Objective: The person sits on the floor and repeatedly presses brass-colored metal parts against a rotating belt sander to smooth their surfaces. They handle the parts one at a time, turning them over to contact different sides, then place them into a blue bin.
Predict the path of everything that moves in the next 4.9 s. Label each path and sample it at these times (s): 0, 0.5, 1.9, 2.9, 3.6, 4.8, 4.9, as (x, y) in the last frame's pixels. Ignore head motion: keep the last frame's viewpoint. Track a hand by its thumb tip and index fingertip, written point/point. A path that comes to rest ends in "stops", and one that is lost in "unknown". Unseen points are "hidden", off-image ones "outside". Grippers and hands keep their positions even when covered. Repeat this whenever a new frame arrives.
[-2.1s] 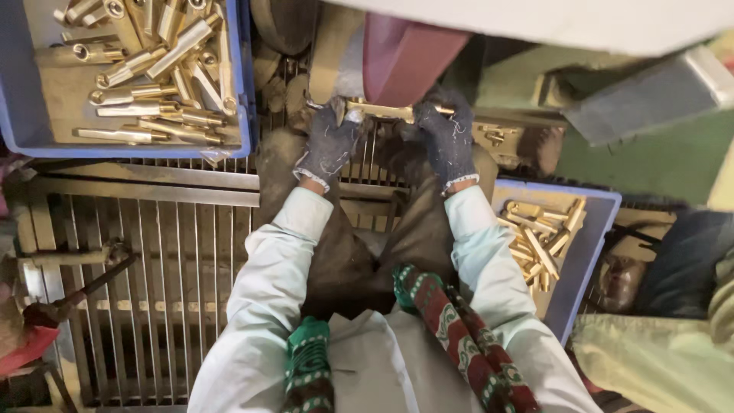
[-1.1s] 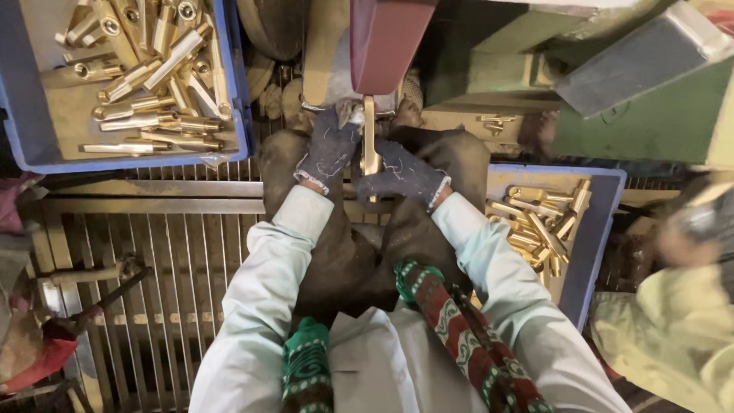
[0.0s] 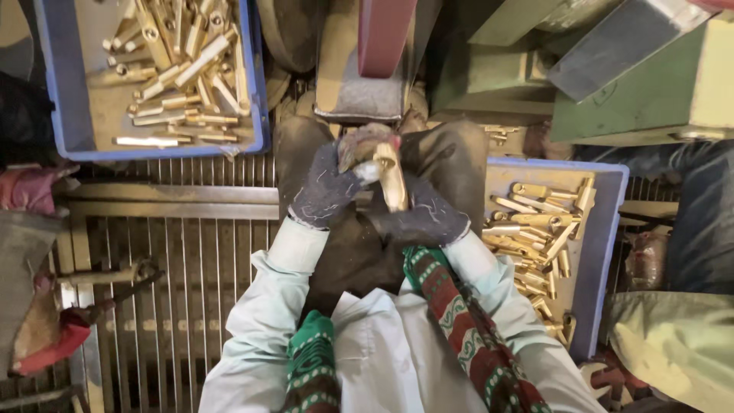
brass handle part: (391, 178) (384, 120) hidden hidden hidden hidden hidden
brass handle part: (204, 60) (204, 60) (204, 60) (412, 141) (400, 97) (372, 80) (373, 79)
left hand: (380, 166)/(387, 136) (374, 91)/(380, 85) (138, 84)/(170, 75) (376, 154)/(374, 126) (368, 96)/(357, 104) (357, 52)/(353, 52) (355, 51)/(352, 44)
right hand: (382, 234)/(377, 196) (364, 159)/(369, 130) (486, 241)/(496, 216) (448, 148)/(451, 127) (421, 97)/(422, 78) (378, 96)/(378, 102) (378, 94)/(377, 101)

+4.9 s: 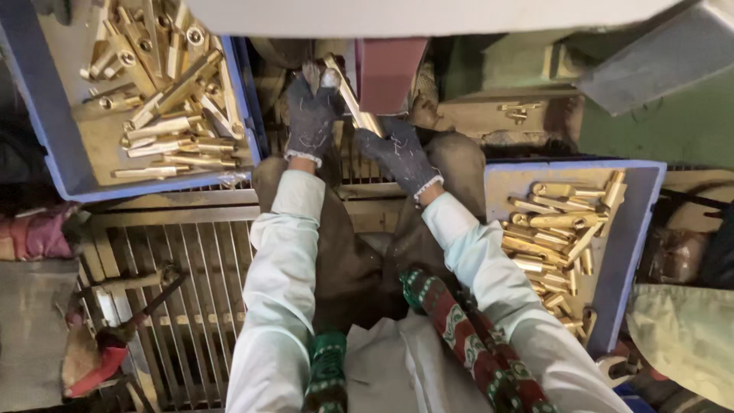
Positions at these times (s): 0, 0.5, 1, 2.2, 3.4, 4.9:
brass handle part: (356, 106) (357, 112) (386, 127) (384, 116) (402, 121) (392, 174)
left hand: (332, 82)/(327, 75) (332, 96)/(320, 84) (338, 164)/(338, 134) (335, 146)/(337, 119) (365, 127)/(363, 131) (372, 197)/(373, 149)
right hand: (360, 134)/(361, 136) (359, 153)/(363, 136) (412, 151)/(425, 120) (409, 136)/(422, 101) (427, 119)/(441, 96) (390, 215)/(400, 171)

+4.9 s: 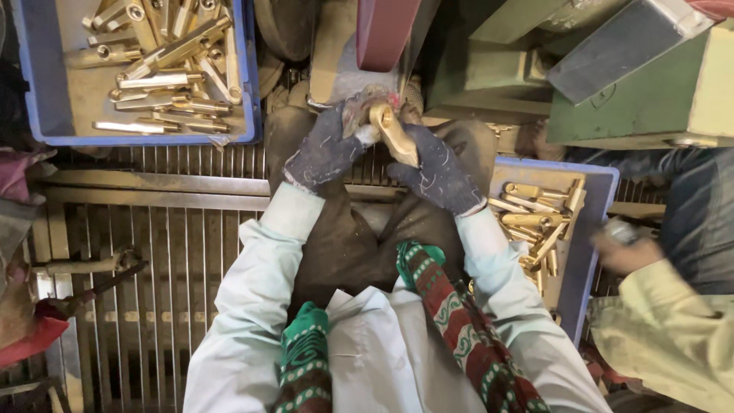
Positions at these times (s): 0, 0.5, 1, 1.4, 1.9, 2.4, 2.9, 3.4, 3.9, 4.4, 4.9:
brass handle part: (395, 135) (407, 98) (393, 127) (374, 131) (387, 122) (392, 175) (379, 128) (377, 113) hidden hidden hidden
brass handle part: hidden hidden hidden hidden hidden hidden hidden hidden (205, 106) (220, 103) (415, 167)
left hand: (382, 131)/(385, 92) (382, 93)/(382, 98) (386, 118)/(390, 97) (370, 103)/(374, 102) (368, 112)/(364, 113) (384, 180)/(403, 140) (371, 97)/(383, 96) (363, 93)/(368, 89) (157, 89)/(186, 75) (183, 86)/(207, 72) (376, 163)/(387, 136)
right hand: (391, 171)/(403, 128) (425, 107)/(422, 104) (382, 163)/(394, 116) (367, 159)/(364, 140) (382, 115)/(371, 122) (379, 212)/(379, 177) (361, 160)/(364, 144) (366, 129)/(360, 130) (482, 179)/(494, 173) (472, 240)/(477, 233) (423, 196)/(442, 166)

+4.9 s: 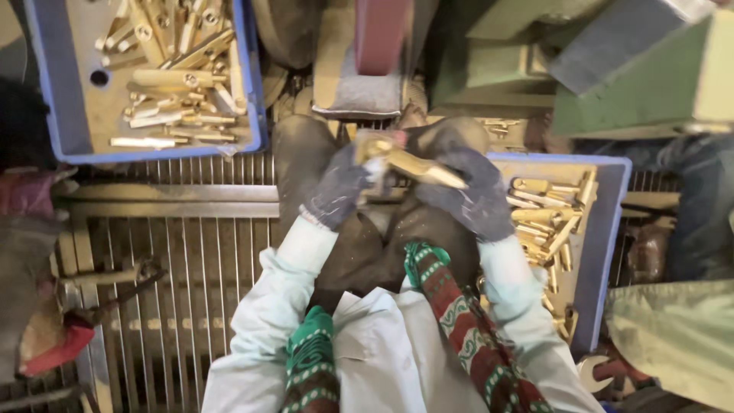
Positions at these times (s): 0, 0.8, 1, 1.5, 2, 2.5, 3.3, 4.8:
brass handle part: (419, 168) (384, 91) (389, 89) (377, 92) (363, 77) (363, 80) (392, 85) (418, 103)
left hand: (379, 166)/(390, 139) (349, 97)/(347, 95) (356, 95)/(348, 94) (344, 103)/(335, 70) (343, 42)/(342, 41) (338, 57)/(319, 53) (351, 97)/(354, 79) (381, 113)/(385, 84)
right hand: (428, 196)/(445, 166) (408, 74)/(413, 71) (416, 77)/(422, 67) (399, 115)/(406, 89) (365, 106)/(369, 105) (367, 104)/(372, 98) (415, 95)/(427, 69) (446, 115)/(457, 78)

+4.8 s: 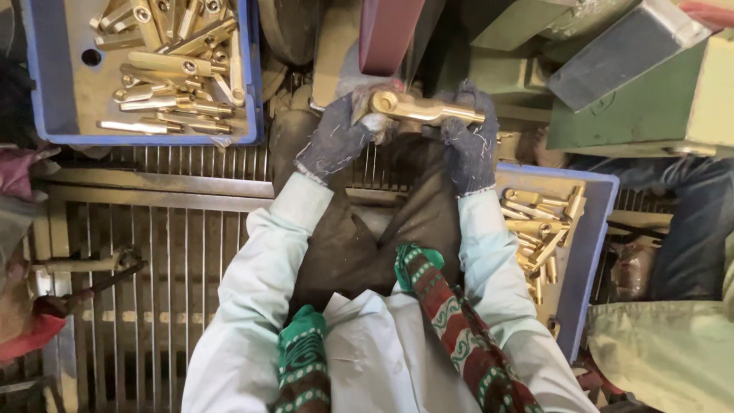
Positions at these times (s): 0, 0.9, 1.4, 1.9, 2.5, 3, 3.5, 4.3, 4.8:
brass handle part: (424, 109) (418, 96) (401, 90) (395, 100) (410, 145) (418, 106) (395, 140) (382, 127) (388, 148)
left hand: (388, 117)/(393, 89) (376, 102)/(375, 103) (358, 97)/(359, 97) (359, 101)/(354, 101) (367, 143)/(376, 114) (382, 98)/(385, 98) (381, 122)/(382, 95) (370, 107)/(373, 104) (377, 136)/(376, 120)
right hand: (452, 123)/(464, 87) (439, 98)/(451, 86) (420, 92)/(438, 77) (416, 93)/(426, 82) (423, 173)/(452, 139) (434, 108)/(445, 96) (393, 181)/(405, 136) (371, 131)/(364, 125) (379, 183)/(384, 151)

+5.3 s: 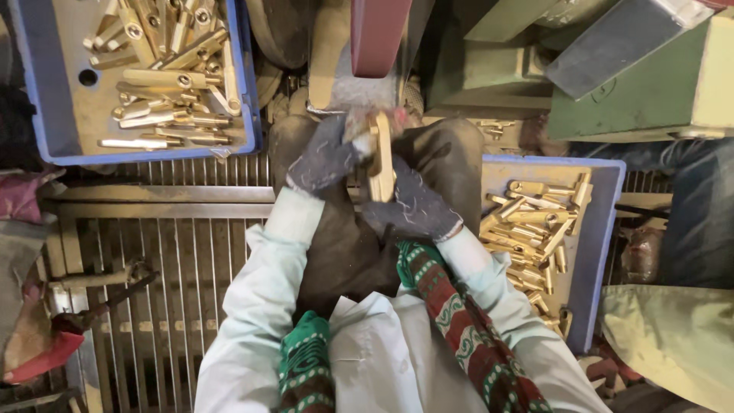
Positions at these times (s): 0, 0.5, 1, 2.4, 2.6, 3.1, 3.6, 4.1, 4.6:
brass handle part: (382, 158) (371, 126) (363, 152) hidden hidden hidden hidden hidden hidden
brass handle part: hidden hidden hidden (426, 159) (398, 155) (378, 90) (378, 85) (381, 98) (355, 72)
left hand: (370, 144)/(390, 121) (359, 102)/(370, 109) (337, 130)/(347, 116) (387, 179)/(366, 123) (354, 156)/(345, 130) (347, 103)/(345, 87) (349, 94)/(342, 90) (344, 110)/(343, 86) (330, 51)/(327, 27)
right hand: (365, 212)/(366, 168) (355, 153)/(358, 153) (355, 201)/(357, 165) (464, 150)/(474, 137) (445, 145)/(439, 129) (419, 61)/(403, 83) (412, 56)/(399, 73) (408, 112)/(409, 93) (362, 112)/(364, 102)

